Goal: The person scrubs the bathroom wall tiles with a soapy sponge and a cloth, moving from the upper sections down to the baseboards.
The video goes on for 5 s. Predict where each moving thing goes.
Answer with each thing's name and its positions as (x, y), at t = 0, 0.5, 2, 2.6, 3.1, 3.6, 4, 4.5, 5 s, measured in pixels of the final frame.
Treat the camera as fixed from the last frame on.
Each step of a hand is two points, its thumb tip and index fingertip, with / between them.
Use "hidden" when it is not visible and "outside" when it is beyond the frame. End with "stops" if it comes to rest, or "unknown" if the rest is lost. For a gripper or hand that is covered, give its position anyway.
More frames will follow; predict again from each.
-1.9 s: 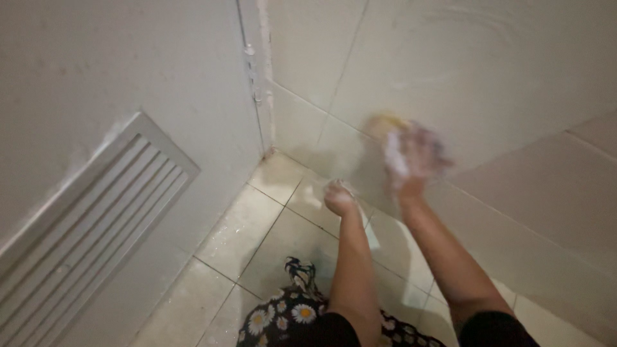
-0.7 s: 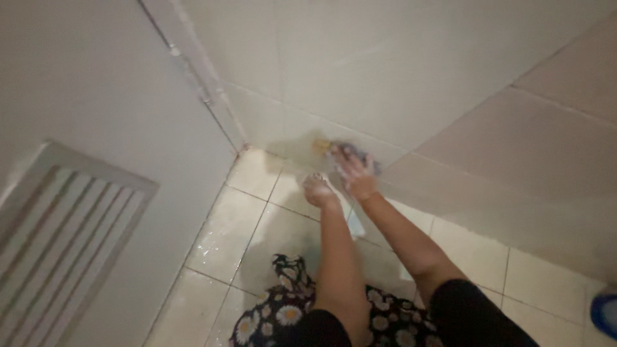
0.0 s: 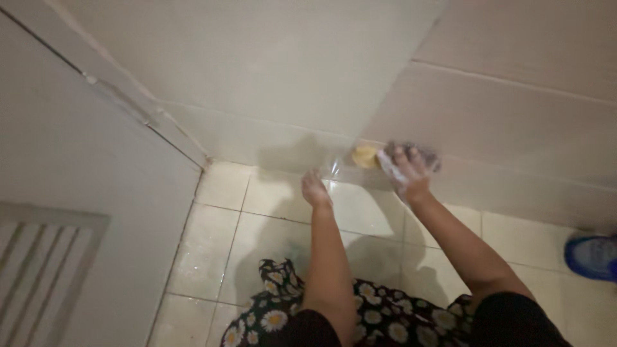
soapy yellow sponge with grey scouring cloth: (397, 158) (358, 152) (397, 160) (375, 155) (408, 172) (392, 142) (451, 179) (458, 163) (384, 189)
left hand: (307, 176)/(309, 172) (305, 167)/(306, 162) (320, 167)/(320, 160) (321, 162)/(323, 157) (317, 166)/(322, 159) (320, 163)/(325, 162) (309, 170)/(317, 161) (325, 169)/(331, 165) (321, 174)/(327, 169)
right hand: (394, 163)/(381, 156) (351, 165)/(345, 153) (381, 169)/(380, 160) (359, 176)/(353, 165) (392, 179)/(391, 170) (377, 154)/(390, 141) (441, 177)/(476, 178) (437, 166)/(485, 168) (402, 191)/(391, 186)

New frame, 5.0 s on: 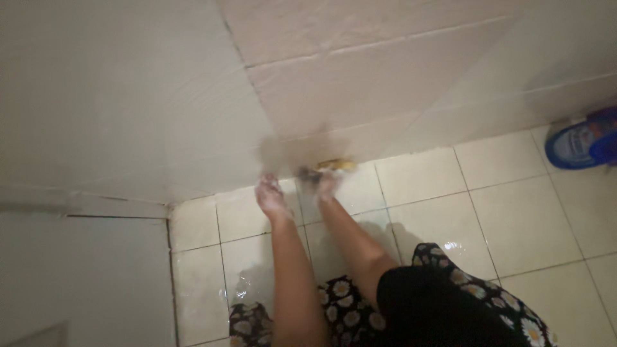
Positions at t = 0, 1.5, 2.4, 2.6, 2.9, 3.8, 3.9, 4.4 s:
soapy yellow sponge with grey scouring cloth: (326, 172) (351, 172) (357, 166) (353, 168) (393, 126) (401, 145) (372, 162) (403, 149)
left hand: (261, 183)/(266, 175) (288, 183)/(294, 181) (303, 176)/(306, 173) (304, 176)/(308, 173) (305, 173)/(310, 172) (311, 172)/(316, 170) (309, 177)/(315, 175) (313, 178)/(318, 177)
right hand: (342, 167)/(332, 165) (376, 159)/(371, 156) (371, 149)/(369, 149) (368, 147)/(365, 147) (389, 117)/(388, 116) (411, 132)/(412, 131) (388, 147)/(387, 146) (416, 124)/(416, 122)

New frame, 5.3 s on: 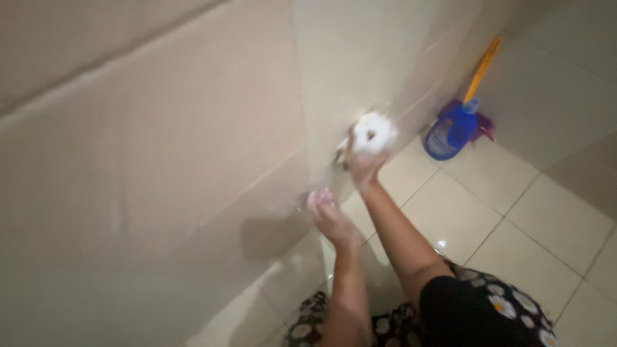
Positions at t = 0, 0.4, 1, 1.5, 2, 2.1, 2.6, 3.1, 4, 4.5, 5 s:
soapy yellow sponge with grey scouring cloth: (366, 137) (378, 120) (371, 128) (410, 123) (449, 109) (497, 82) (450, 82) (486, 3) outside (484, 72) (419, 125)
left hand: (320, 202)/(320, 193) (316, 194)/(318, 184) (364, 177)/(357, 166) (464, 166)/(458, 152) (445, 134)/(450, 114) (456, 136)/(466, 111) (418, 122)/(417, 123) (458, 69)/(462, 35) (433, 55)/(424, 27) (446, 111)/(460, 83) (350, 176)/(343, 162)
right hand: (357, 138)/(360, 131) (370, 121)/(374, 115) (359, 139)/(360, 130) (410, 147)/(409, 137) (439, 119)/(436, 111) (485, 92)/(488, 81) (432, 114)/(454, 85) (464, 26)/outside (455, 23)/outside (476, 77)/(503, 48) (411, 137)/(420, 110)

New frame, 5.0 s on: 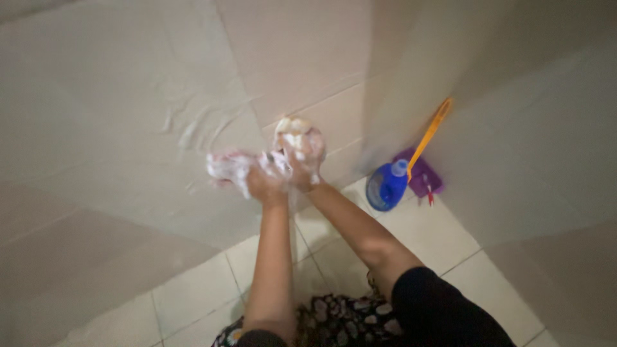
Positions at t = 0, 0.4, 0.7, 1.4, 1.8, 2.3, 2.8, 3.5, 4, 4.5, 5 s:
soapy yellow sponge with grey scouring cloth: (297, 141) (349, 121) (355, 147) (327, 159) (366, 153) (332, 170) (321, 151) (394, 133) (331, 154) (392, 114) (350, 109)
left hand: (227, 176)/(218, 161) (291, 166)/(271, 157) (295, 187)/(286, 172) (326, 199)/(318, 187) (339, 192)/(334, 183) (321, 175)/(316, 171) (309, 173)/(304, 163) (336, 179)/(332, 167) (316, 171)/(312, 161) (311, 174)/(309, 164) (301, 174)/(300, 165)
right hand: (284, 151)/(303, 126) (346, 124)/(366, 113) (381, 133)/(373, 122) (323, 157)/(334, 146) (386, 146)/(387, 138) (334, 174)/(339, 165) (310, 172)/(326, 157) (393, 133)/(398, 130) (340, 162)/(345, 154) (365, 140)/(374, 135) (362, 127)/(376, 118)

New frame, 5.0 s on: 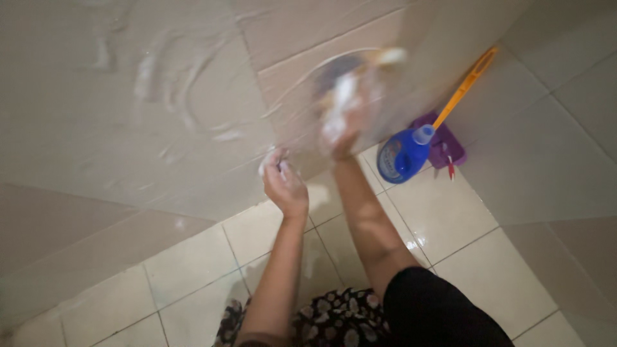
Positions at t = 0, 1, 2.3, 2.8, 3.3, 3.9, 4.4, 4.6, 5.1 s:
soapy yellow sponge with grey scouring cloth: (351, 82) hidden (329, 148) (352, 150) (366, 158) (378, 142) (390, 144) (375, 149) (324, 182)
left hand: (282, 164)/(281, 152) (272, 154)/(271, 142) (262, 168)/(260, 160) (267, 170)/(267, 162) (308, 169)/(308, 164) (328, 180)/(328, 174) (345, 194)/(344, 184) (334, 195)/(337, 185) (297, 217)/(300, 211)

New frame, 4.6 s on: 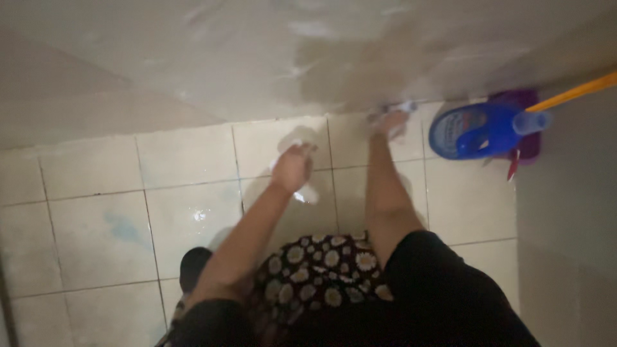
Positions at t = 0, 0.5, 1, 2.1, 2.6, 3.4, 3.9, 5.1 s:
soapy yellow sponge with grey scouring cloth: (392, 115) (311, 125) (335, 121) (327, 134) (364, 126) (226, 141) (294, 131) (243, 126)
left hand: (305, 158)/(315, 147) (239, 170)/(249, 161) (217, 177)/(225, 170) (225, 176)/(222, 155) (239, 172)/(238, 152) (211, 174)/(206, 157) (176, 187)/(173, 167) (152, 201)/(143, 183)
right hand: (364, 111)/(367, 111) (314, 124)/(313, 122) (329, 127)/(338, 130) (311, 135)/(324, 133) (343, 125)/(351, 123) (274, 133)/(279, 131) (295, 145)/(304, 130) (250, 132)/(255, 123)

